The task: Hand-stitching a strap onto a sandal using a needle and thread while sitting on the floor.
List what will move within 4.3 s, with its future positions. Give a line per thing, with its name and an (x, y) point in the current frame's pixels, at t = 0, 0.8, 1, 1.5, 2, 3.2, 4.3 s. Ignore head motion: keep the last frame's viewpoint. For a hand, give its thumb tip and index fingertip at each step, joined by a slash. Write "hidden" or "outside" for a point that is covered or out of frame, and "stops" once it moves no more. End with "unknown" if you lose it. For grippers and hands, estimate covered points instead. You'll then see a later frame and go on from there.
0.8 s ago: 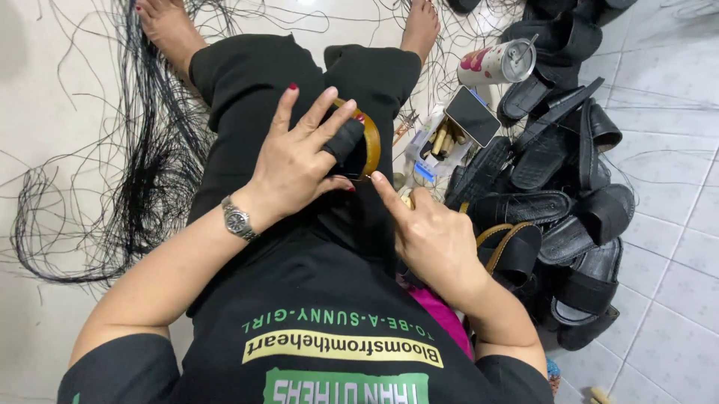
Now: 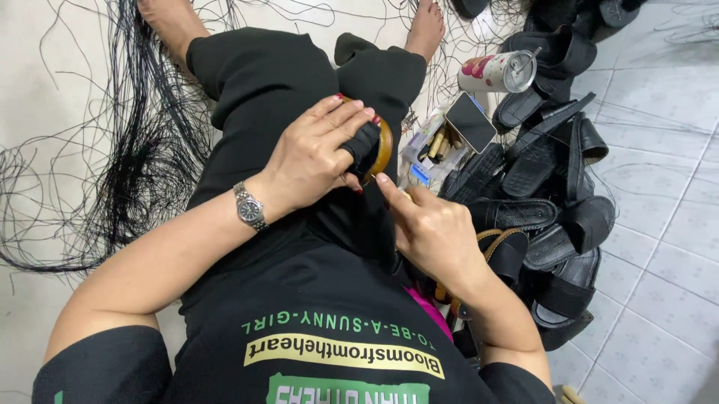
wooden-handled stitching awl: (400, 193) (400, 196) (398, 194) (397, 200) (433, 240) (433, 230) (388, 246)
black stitching thread: hidden (332, 187) (363, 184) (371, 188) (387, 210) (354, 191) (365, 217)
left hand: (375, 190)/(355, 148) (259, 192)/(240, 194) (360, 200)/(336, 205) (361, 193)/(363, 179) (371, 197)/(378, 170) (340, 194)/(333, 172) (363, 234)/(362, 229)
right hand: (398, 207)/(378, 182) (404, 207)/(406, 190) (402, 204)/(404, 190) (405, 209)/(400, 193) (406, 238)/(405, 226) (397, 216)/(399, 211) (371, 224)/(361, 211)

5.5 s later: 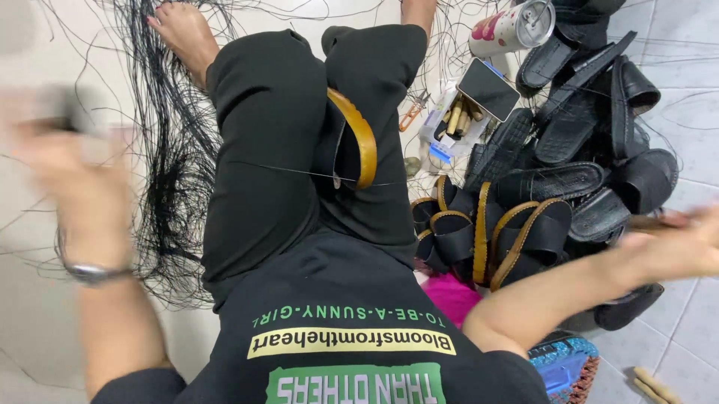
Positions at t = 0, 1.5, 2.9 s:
black sandal with tan sole: (353, 138) (353, 138) (356, 115)
wooden-handled stitching awl: (649, 222) (404, 189) (386, 161)
left hand: (119, 127)/(87, 129) (144, 134)/(110, 126) (366, 157)/(343, 120)
right hand: outside/(707, 210) (421, 207)/(398, 173) (391, 176)/(375, 145)

